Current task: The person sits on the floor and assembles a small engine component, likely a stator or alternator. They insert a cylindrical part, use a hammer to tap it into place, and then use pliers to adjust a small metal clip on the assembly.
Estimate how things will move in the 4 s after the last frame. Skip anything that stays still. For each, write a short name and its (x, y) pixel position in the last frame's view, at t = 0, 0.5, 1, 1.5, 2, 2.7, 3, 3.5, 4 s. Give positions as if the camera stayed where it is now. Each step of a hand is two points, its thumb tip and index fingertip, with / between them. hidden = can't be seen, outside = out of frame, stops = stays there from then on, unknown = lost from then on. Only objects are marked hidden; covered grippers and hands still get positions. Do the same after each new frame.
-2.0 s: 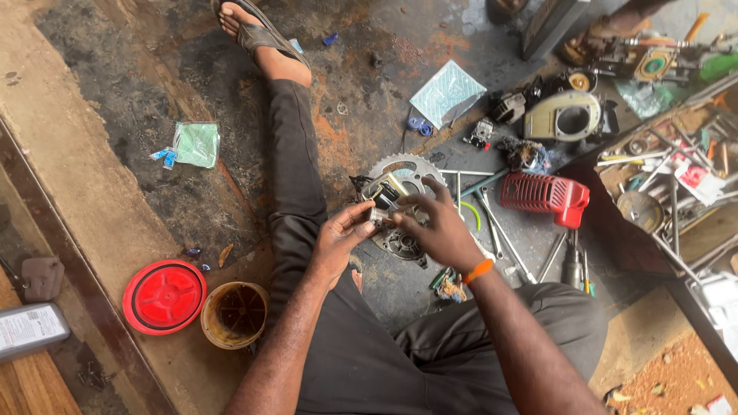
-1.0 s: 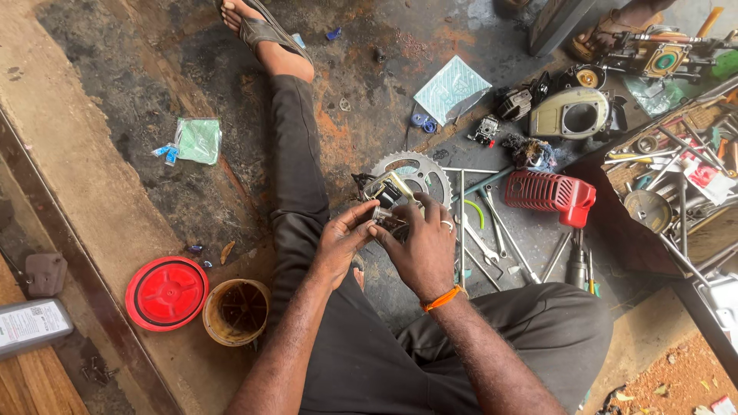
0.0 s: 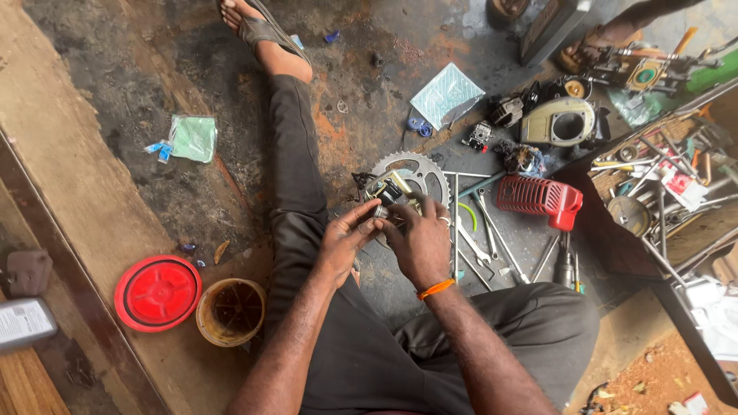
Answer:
small engine crankcase with piston: (394, 205) (394, 204) (393, 202) (396, 203) (398, 210) (427, 187) (437, 232) (452, 308) (457, 357)
left hand: (376, 222)/(378, 203) (379, 218)/(383, 199) (383, 215)/(388, 195) (383, 215)/(387, 194) (383, 218)/(384, 192) (423, 189)/(419, 157) (428, 245)/(426, 200) (437, 335)/(438, 291) (450, 336)/(449, 301)
right hand: (378, 225)/(392, 211) (388, 222)/(392, 205) (392, 217)/(395, 204) (394, 218)/(400, 205) (390, 246)/(421, 196) (411, 220)/(446, 190) (414, 266)/(457, 239) (450, 347)/(472, 327) (457, 402)/(484, 346)

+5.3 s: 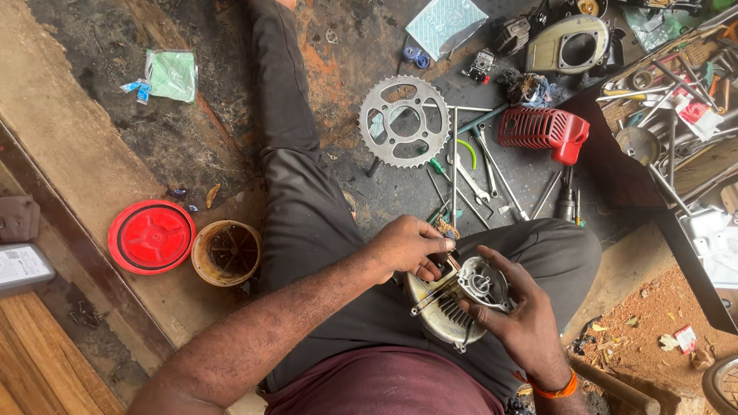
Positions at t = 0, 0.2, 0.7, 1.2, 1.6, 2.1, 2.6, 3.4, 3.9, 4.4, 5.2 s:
small engine crankcase with piston: (458, 296) (457, 298) (385, 243) (321, 281) (330, 276) (348, 292) (346, 280) (330, 304) (327, 315) (328, 321) (328, 324)
teal-handled screwdriver: (438, 212) (438, 212) (438, 212) (438, 212) (438, 212) (440, 210) (500, 254) (432, 349) (441, 361) (437, 367) (590, 356)
left hand: (450, 243)/(444, 246) (449, 242)/(450, 244) (403, 234)/(400, 195) (361, 276)/(353, 240) (378, 262)/(365, 234) (393, 319)/(399, 271) (394, 301)/(392, 253) (382, 319)/(377, 276) (383, 330)/(376, 285) (380, 338)/(381, 312) (382, 345)/(373, 289)
right hand: (464, 310)/(480, 250) (458, 312)/(479, 251) (381, 292)/(424, 246) (393, 299)/(387, 276) (458, 184)/(462, 186) (444, 201)/(452, 202) (477, 284)/(511, 239) (426, 371)/(423, 342) (434, 385)/(425, 347) outside/(430, 357) (607, 358)/(588, 326)

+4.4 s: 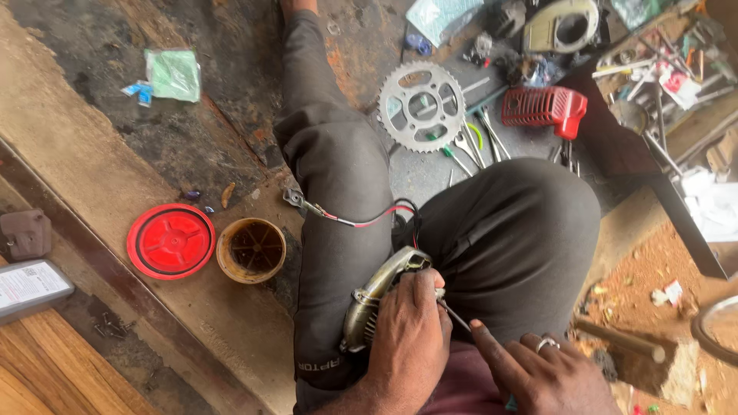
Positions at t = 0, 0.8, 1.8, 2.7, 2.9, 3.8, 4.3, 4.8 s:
small engine crankcase with piston: (386, 297) (388, 299) (472, 286) (464, 229) (442, 230) (453, 260) (452, 254) (451, 174)
teal-handled screwdriver: (475, 334) (615, 311) hidden hidden hidden hidden hidden hidden
left hand: (437, 308)/(436, 283) (440, 314)/(428, 262) (492, 315)/(474, 247) (494, 224)/(474, 170) (463, 213)/(451, 177) (450, 221)/(444, 195) (448, 210)/(444, 194) (455, 147)/(446, 116)
right hand: (504, 376)/(482, 321) (638, 304)/(615, 280) (591, 248)/(578, 239) (482, 282)/(481, 247) (456, 271)/(463, 257) (473, 283)/(472, 266) (472, 272)/(473, 256) (465, 204)/(475, 182)

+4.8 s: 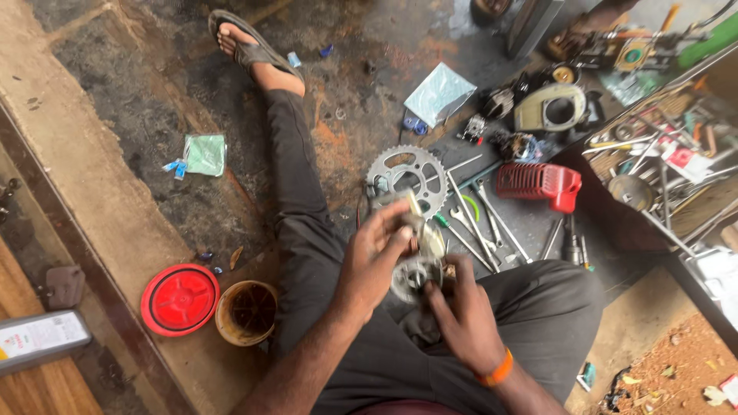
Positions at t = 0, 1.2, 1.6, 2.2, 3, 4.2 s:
small engine crankcase with piston: (413, 256) (406, 296) (416, 324) (419, 183) (398, 188) (403, 196)
left hand: (410, 232)/(407, 201) (391, 239)/(393, 192) (397, 256)/(396, 202) (429, 184)/(435, 141) (405, 192)/(398, 171) (404, 169)/(396, 155)
right hand: (431, 285)/(441, 263) (444, 299)/(449, 268) (460, 324)/(459, 289) (417, 218)/(431, 194) (594, 314)/(599, 286) (718, 263)/(726, 252)

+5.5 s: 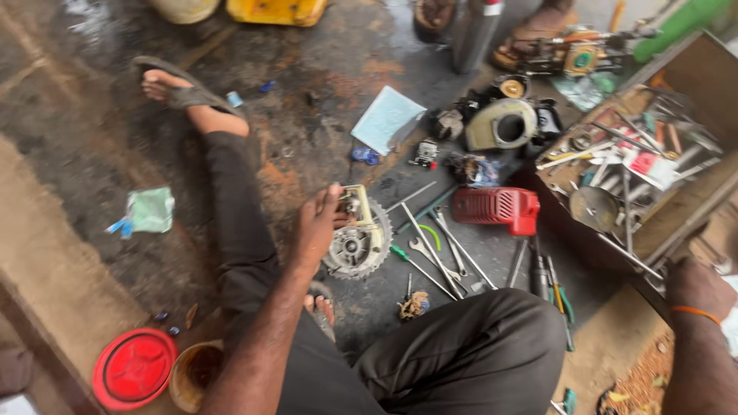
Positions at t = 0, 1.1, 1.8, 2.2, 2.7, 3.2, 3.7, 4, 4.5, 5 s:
small metal clip: hidden hidden hidden (484, 356) (447, 375) (405, 396) outside outside outside outside
left hand: (333, 190)/(344, 193) (250, 305)/(220, 302) (315, 320)/(284, 298) (450, 367)/(452, 349) (383, 358)/(386, 370) (376, 394)/(384, 394) outside outside outside outside/(364, 413)
right hand: (658, 246)/(667, 259) (657, 259)/(662, 265) (666, 285)/(657, 286) (490, 356)/(482, 356) (492, 369)/(488, 350) outside/(456, 411) outside outside outside/(383, 413) outside

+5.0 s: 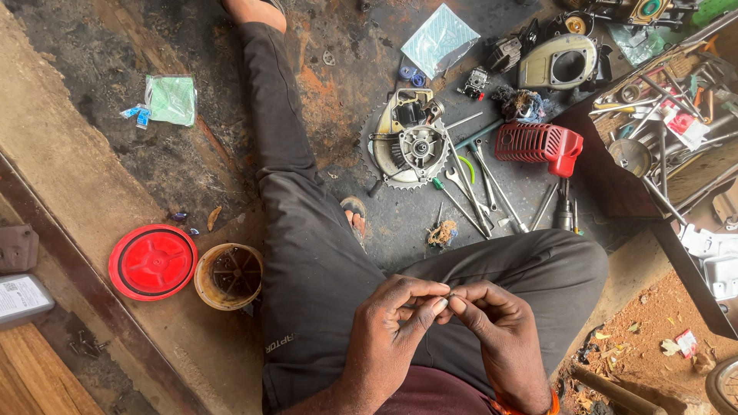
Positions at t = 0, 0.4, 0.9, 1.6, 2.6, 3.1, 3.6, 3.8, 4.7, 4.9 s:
small metal clip: (449, 296) (447, 300) (439, 306) (459, 314) (448, 315) (447, 319) (435, 293) (439, 293) hidden hidden
left hand: (438, 302)/(444, 288) (439, 304)/(442, 292) (438, 313)/(434, 300) (426, 303)/(421, 295) (439, 321)/(449, 304) (438, 318)/(440, 308) (431, 294)/(432, 299) (409, 272)/(409, 279) (434, 92)/(419, 81) (452, 109)/(432, 113)
right hand: (456, 304)/(448, 301) (456, 309)/(447, 305) (450, 320)/(449, 306) (472, 311)/(463, 317) (458, 320)/(451, 316) (455, 327)/(450, 316) (440, 311)/(444, 293) (451, 293)/(449, 287) (449, 184)/(448, 179) (416, 175)/(422, 166)

